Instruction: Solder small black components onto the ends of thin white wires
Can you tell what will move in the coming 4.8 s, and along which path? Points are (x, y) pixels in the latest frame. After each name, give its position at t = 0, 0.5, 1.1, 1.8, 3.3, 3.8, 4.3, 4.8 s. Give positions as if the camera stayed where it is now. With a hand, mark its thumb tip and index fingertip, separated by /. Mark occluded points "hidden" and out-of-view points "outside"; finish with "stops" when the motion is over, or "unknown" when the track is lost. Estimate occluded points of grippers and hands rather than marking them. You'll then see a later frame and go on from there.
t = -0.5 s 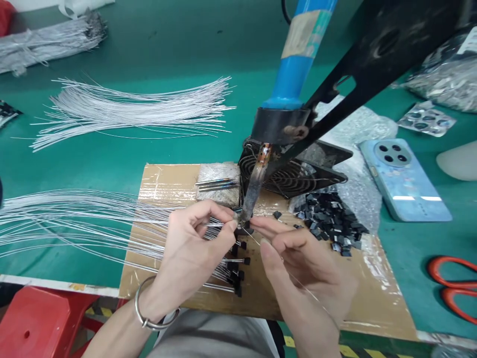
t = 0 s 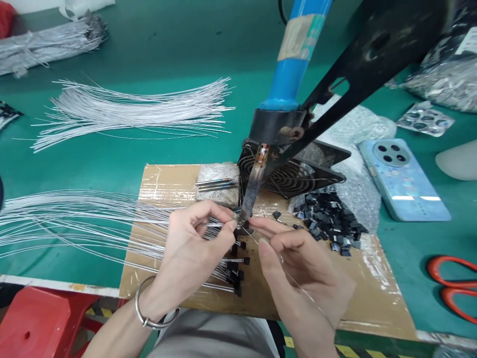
right hand: (259, 243)/(268, 261) (259, 242)/(267, 261) (256, 244)/(264, 259) (256, 244)/(264, 257) (252, 244)/(257, 256) stops

